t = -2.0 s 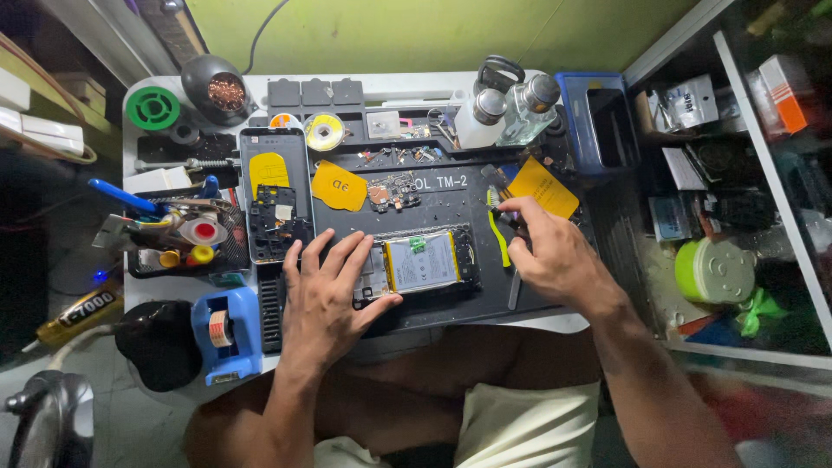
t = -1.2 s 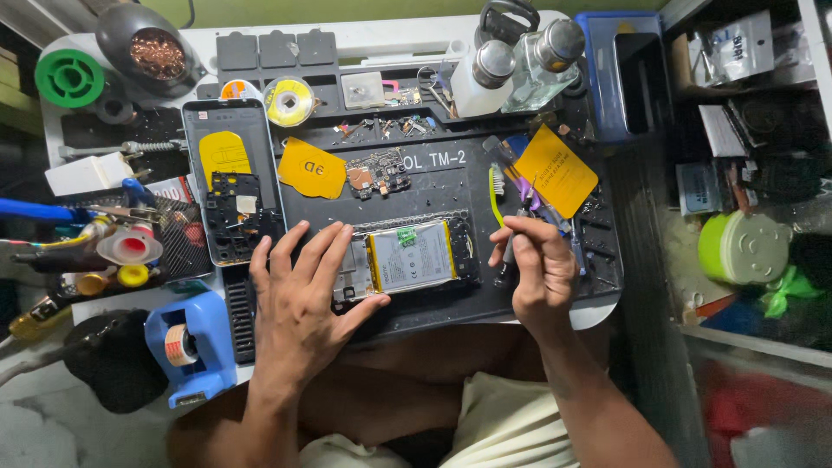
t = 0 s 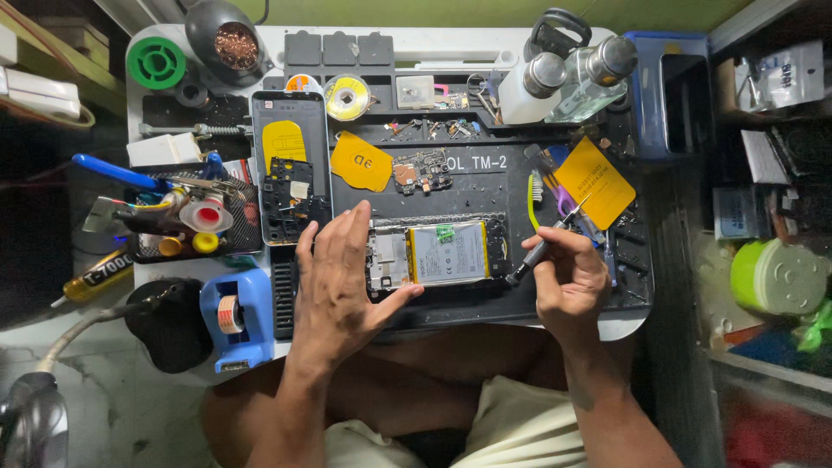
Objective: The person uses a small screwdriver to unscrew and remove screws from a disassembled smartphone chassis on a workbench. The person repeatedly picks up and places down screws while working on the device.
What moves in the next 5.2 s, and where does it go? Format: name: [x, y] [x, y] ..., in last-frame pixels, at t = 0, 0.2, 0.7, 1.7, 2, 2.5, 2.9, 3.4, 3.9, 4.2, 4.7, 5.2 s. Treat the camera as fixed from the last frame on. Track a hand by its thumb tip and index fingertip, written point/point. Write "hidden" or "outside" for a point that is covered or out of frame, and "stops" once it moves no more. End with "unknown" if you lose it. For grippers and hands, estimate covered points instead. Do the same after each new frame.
small dark precision screwdriver: [537, 251] [537, 250] [537, 248] [538, 247] [550, 240] [573, 232] [560, 219] [551, 219] [538, 206] [528, 215] [525, 217] [522, 219]
left hand: [420, 289]/[365, 207] [422, 292]/[380, 211] [423, 292]/[388, 213] [423, 291]/[390, 219] stops
right hand: [542, 255]/[542, 232] [542, 256]/[537, 232] [543, 253]/[538, 230] [545, 253]/[540, 232] [550, 250]/[570, 237] [561, 242]/[556, 229] [548, 225]/[544, 215] [537, 226]/[538, 218] [530, 202]/[548, 183] [529, 201]/[522, 169] [529, 204]/[508, 177] [525, 212]/[500, 172]

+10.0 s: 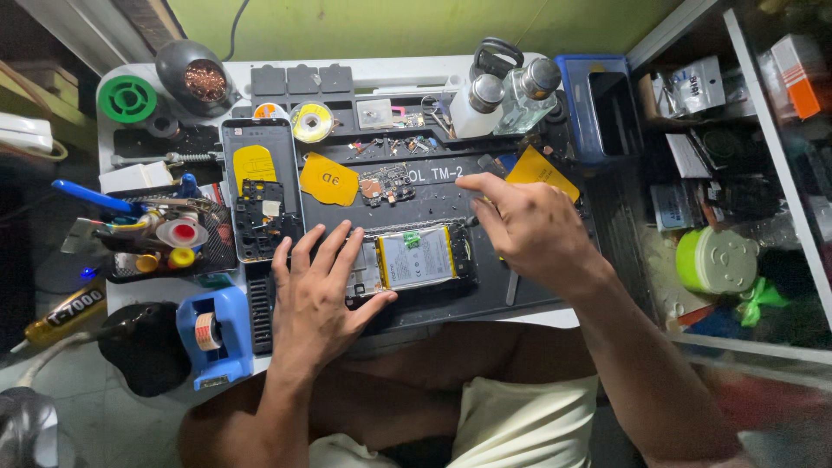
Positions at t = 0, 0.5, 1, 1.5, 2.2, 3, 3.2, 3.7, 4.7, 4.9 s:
right hand: [476, 206]/[460, 185] [485, 202]/[454, 182] [481, 204]/[455, 178] [483, 215]/[447, 180] [484, 206]/[453, 181] [486, 204]/[461, 177] [479, 201]/[461, 173] [473, 209]/[462, 165] [471, 203]/[456, 180] [474, 202]/[452, 176]

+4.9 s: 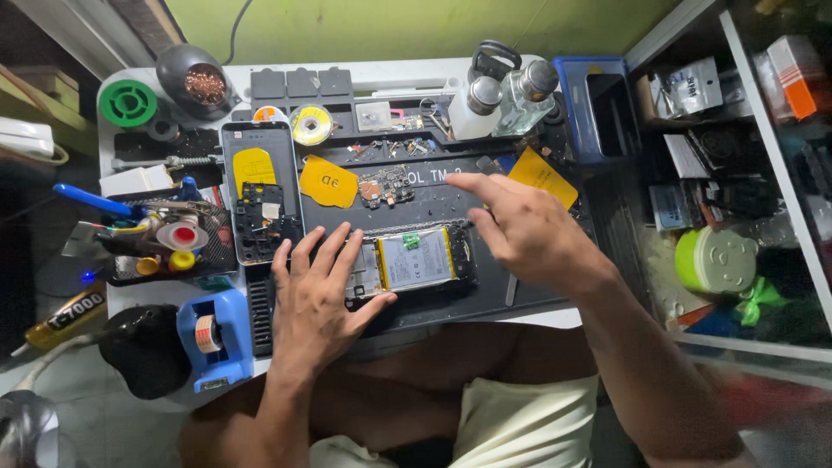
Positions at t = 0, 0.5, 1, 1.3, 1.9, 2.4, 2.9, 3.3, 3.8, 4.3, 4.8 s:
right hand: [472, 203]/[450, 177] [480, 216]/[441, 186] [474, 217]/[441, 182] [479, 206]/[450, 186] [478, 221]/[443, 191] [476, 218]/[451, 182] [474, 210]/[460, 181] [480, 220]/[453, 183] [480, 223]/[454, 194] [475, 207]/[454, 186] [481, 221]/[456, 166]

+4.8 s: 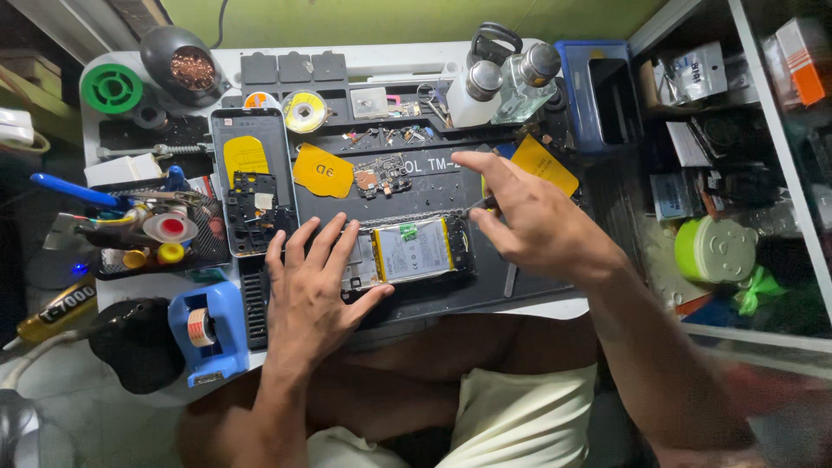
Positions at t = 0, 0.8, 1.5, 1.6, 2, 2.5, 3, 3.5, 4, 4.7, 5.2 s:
right hand: [479, 212]/[453, 154] [472, 197]/[458, 176] [474, 191]/[464, 174] [476, 188]/[462, 175] [474, 198]/[471, 189] [475, 214]/[455, 188] [477, 200]/[475, 173] [467, 208]/[454, 189] [461, 209]/[475, 185] [468, 209]/[472, 167] [476, 198]/[463, 166]

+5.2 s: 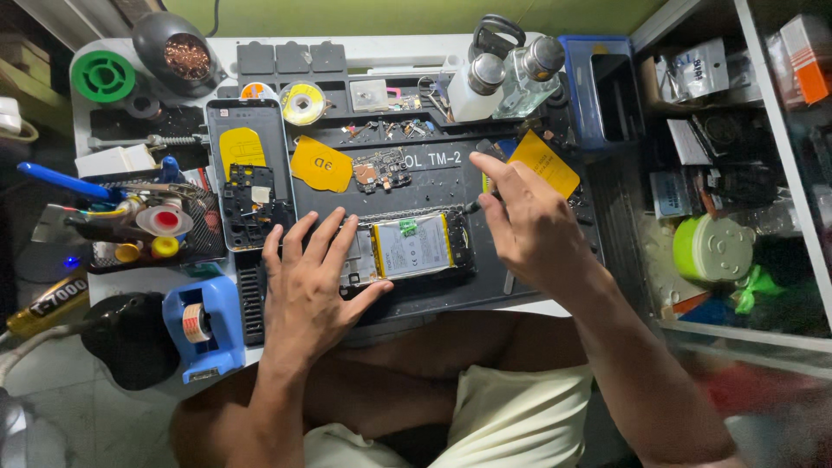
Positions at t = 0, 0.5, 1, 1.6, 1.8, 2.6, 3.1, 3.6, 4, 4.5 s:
small dark precision screwdriver: [482, 202] [480, 198] [479, 197] [501, 193] [507, 201] [491, 210] [479, 214] [475, 214] [474, 217] [484, 210]
right hand: [479, 193]/[467, 160] [474, 194]/[454, 169] [467, 206]/[450, 153] [493, 201]/[515, 133] [492, 211]/[521, 146] [480, 220]/[483, 168] [473, 200]/[481, 205] [474, 212]/[446, 174] [472, 203]/[453, 173] [485, 205]/[478, 183]

